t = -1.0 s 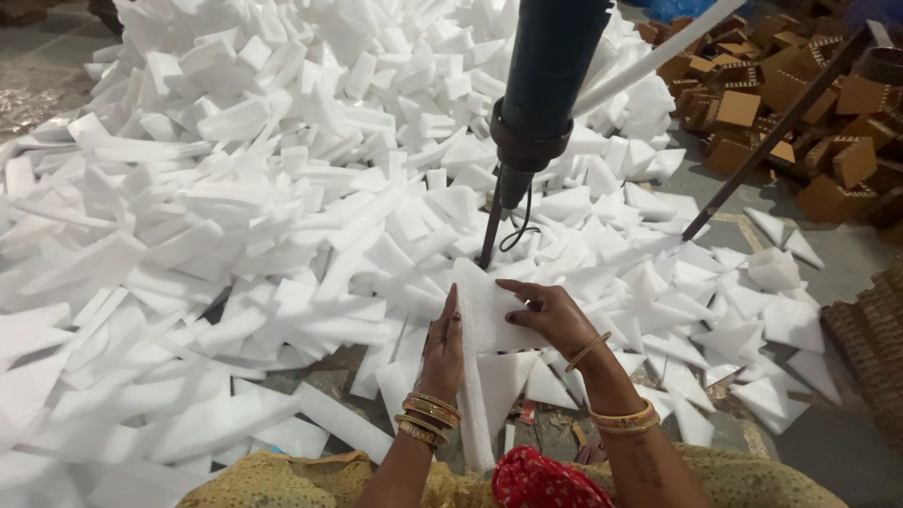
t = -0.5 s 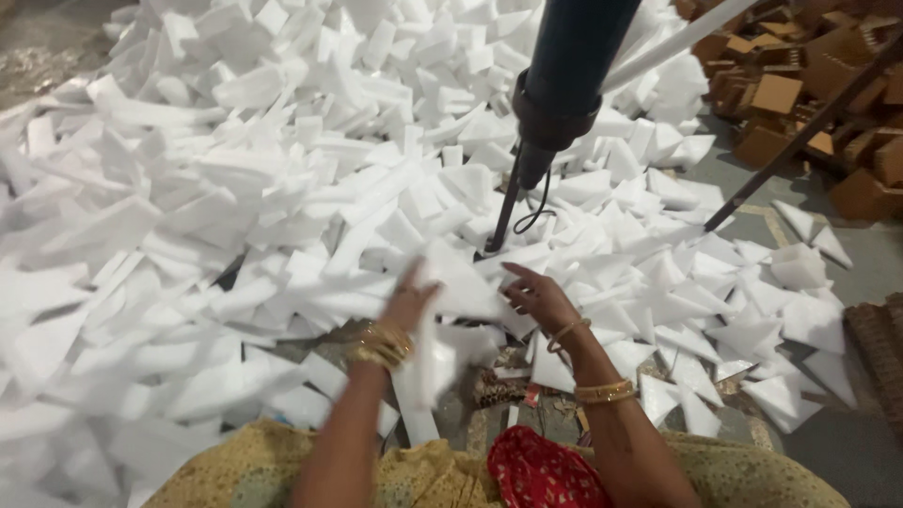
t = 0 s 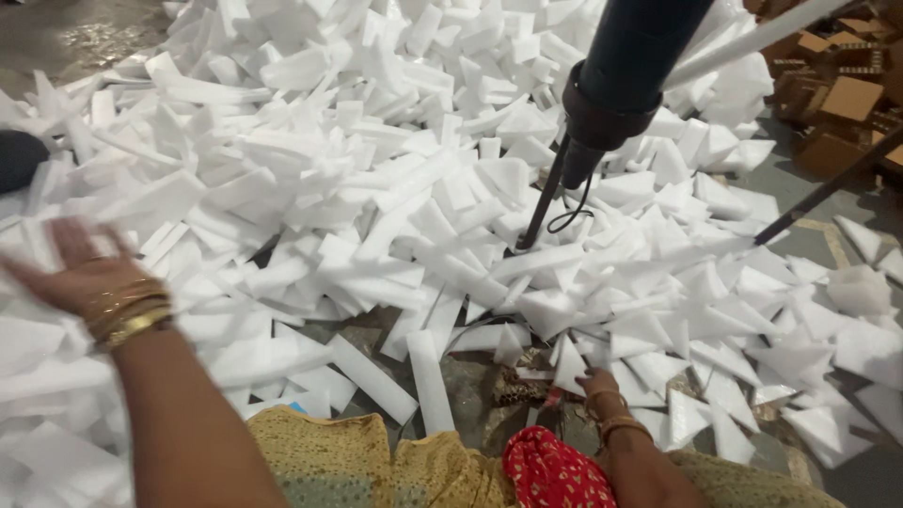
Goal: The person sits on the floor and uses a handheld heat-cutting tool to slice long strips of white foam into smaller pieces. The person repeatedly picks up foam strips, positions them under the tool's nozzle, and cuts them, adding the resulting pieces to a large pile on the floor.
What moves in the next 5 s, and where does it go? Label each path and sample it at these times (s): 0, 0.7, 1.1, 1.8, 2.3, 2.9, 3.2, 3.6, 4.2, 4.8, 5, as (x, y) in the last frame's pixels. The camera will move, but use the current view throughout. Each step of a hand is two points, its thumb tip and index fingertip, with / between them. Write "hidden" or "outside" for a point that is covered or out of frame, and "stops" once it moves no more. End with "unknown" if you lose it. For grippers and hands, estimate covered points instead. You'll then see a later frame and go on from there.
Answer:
long white foam strip: (372, 378) (372, 378) (368, 364) (481, 326) (518, 329) (530, 370) (521, 370) (528, 374) (539, 368) (578, 269) (570, 289)
white foam triangle: (569, 367) (569, 367) (567, 364) (551, 355) (556, 309) (563, 331) (546, 329) (549, 327) (557, 319) (602, 234) (593, 249)
left hand: (24, 263)/(48, 237) (385, 374)/(347, 358) (391, 386)/(358, 363) (482, 360)/(457, 309) (492, 315)/(491, 285) (492, 308)/(503, 303) (499, 316)/(493, 283) (513, 319)/(502, 277) (519, 313)/(512, 275) (555, 212)/(567, 192) (545, 234)/(554, 209)
right hand: (566, 370)/(579, 362) (568, 382)/(595, 357) (563, 386)/(588, 363) (551, 356)/(559, 355) (564, 309)/(565, 279) (551, 320)/(549, 278) (546, 322)/(543, 277) (550, 318)/(546, 275) (558, 315)/(554, 274) (600, 227)/(597, 194) (591, 245)/(589, 211)

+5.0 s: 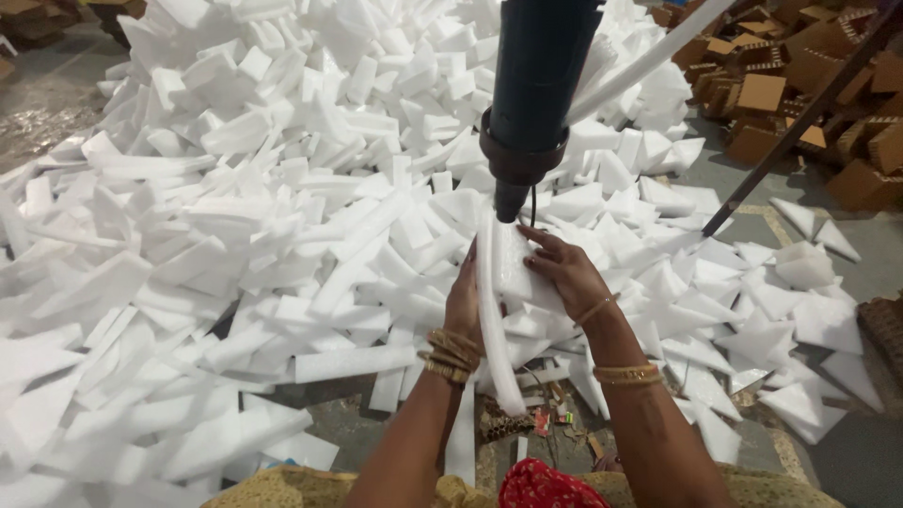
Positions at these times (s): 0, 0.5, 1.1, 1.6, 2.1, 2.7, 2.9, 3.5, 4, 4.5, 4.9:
long white foam strip: (491, 316) (476, 389) (464, 376) (411, 378) (415, 378) (434, 384) (435, 374) (447, 378) (466, 389) (470, 390) (476, 384)
white foam triangle: (519, 268) (501, 336) (487, 342) (436, 407) (455, 392) (466, 403) (465, 399) (474, 397) (495, 419) (497, 420) (509, 417)
white foam triangle: hidden hidden hidden hidden (595, 356) (583, 333) (545, 323) (516, 324) (507, 356) (507, 361) (514, 347)
left hand: (479, 260)/(485, 233) (457, 336)/(462, 308) (441, 342)/(447, 320) (398, 342)/(421, 343) (411, 349)/(404, 337) (433, 352)/(428, 340) (436, 346)/(429, 329) (445, 339)/(435, 312) (478, 351)/(473, 320) (479, 350)/(469, 322) (474, 335)/(476, 313)
right hand: (525, 261)/(519, 229) (502, 329)/(492, 297) (488, 338)/(482, 306) (452, 389)/(441, 401) (569, 352)/(589, 334) (582, 345)/(588, 330) (565, 314)/(571, 310) (541, 291)/(545, 275) (506, 315)/(512, 311) (504, 331)/(503, 313) (508, 318)/(506, 300)

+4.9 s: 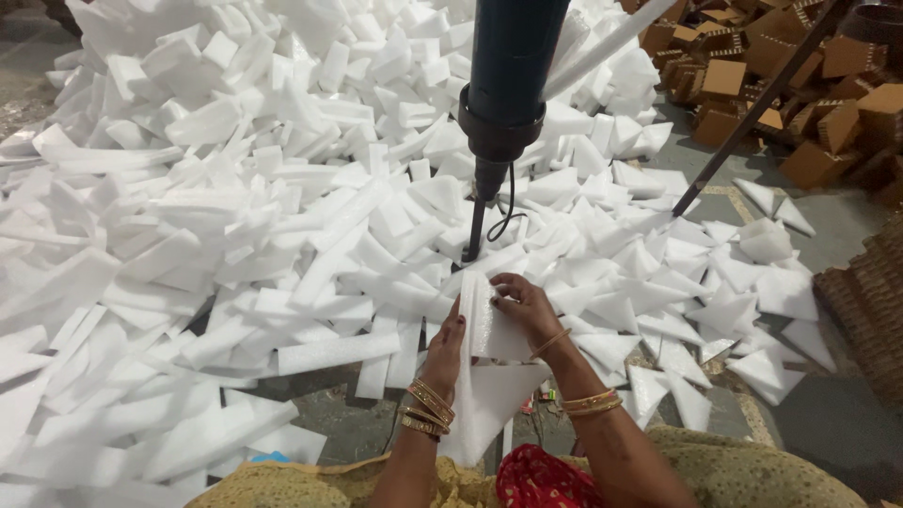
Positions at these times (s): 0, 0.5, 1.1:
long white foam strip: (466, 367) (472, 291) (476, 356)
white foam triangle: (498, 397) (502, 315) (512, 378)
white foam triangle: (501, 329) (507, 245) (507, 303)
left hand: (461, 319)/(463, 298) (458, 227)/(470, 213) (458, 303)/(461, 275)
right hand: (493, 301)/(491, 285) (500, 211)/(495, 197) (492, 273)/(488, 255)

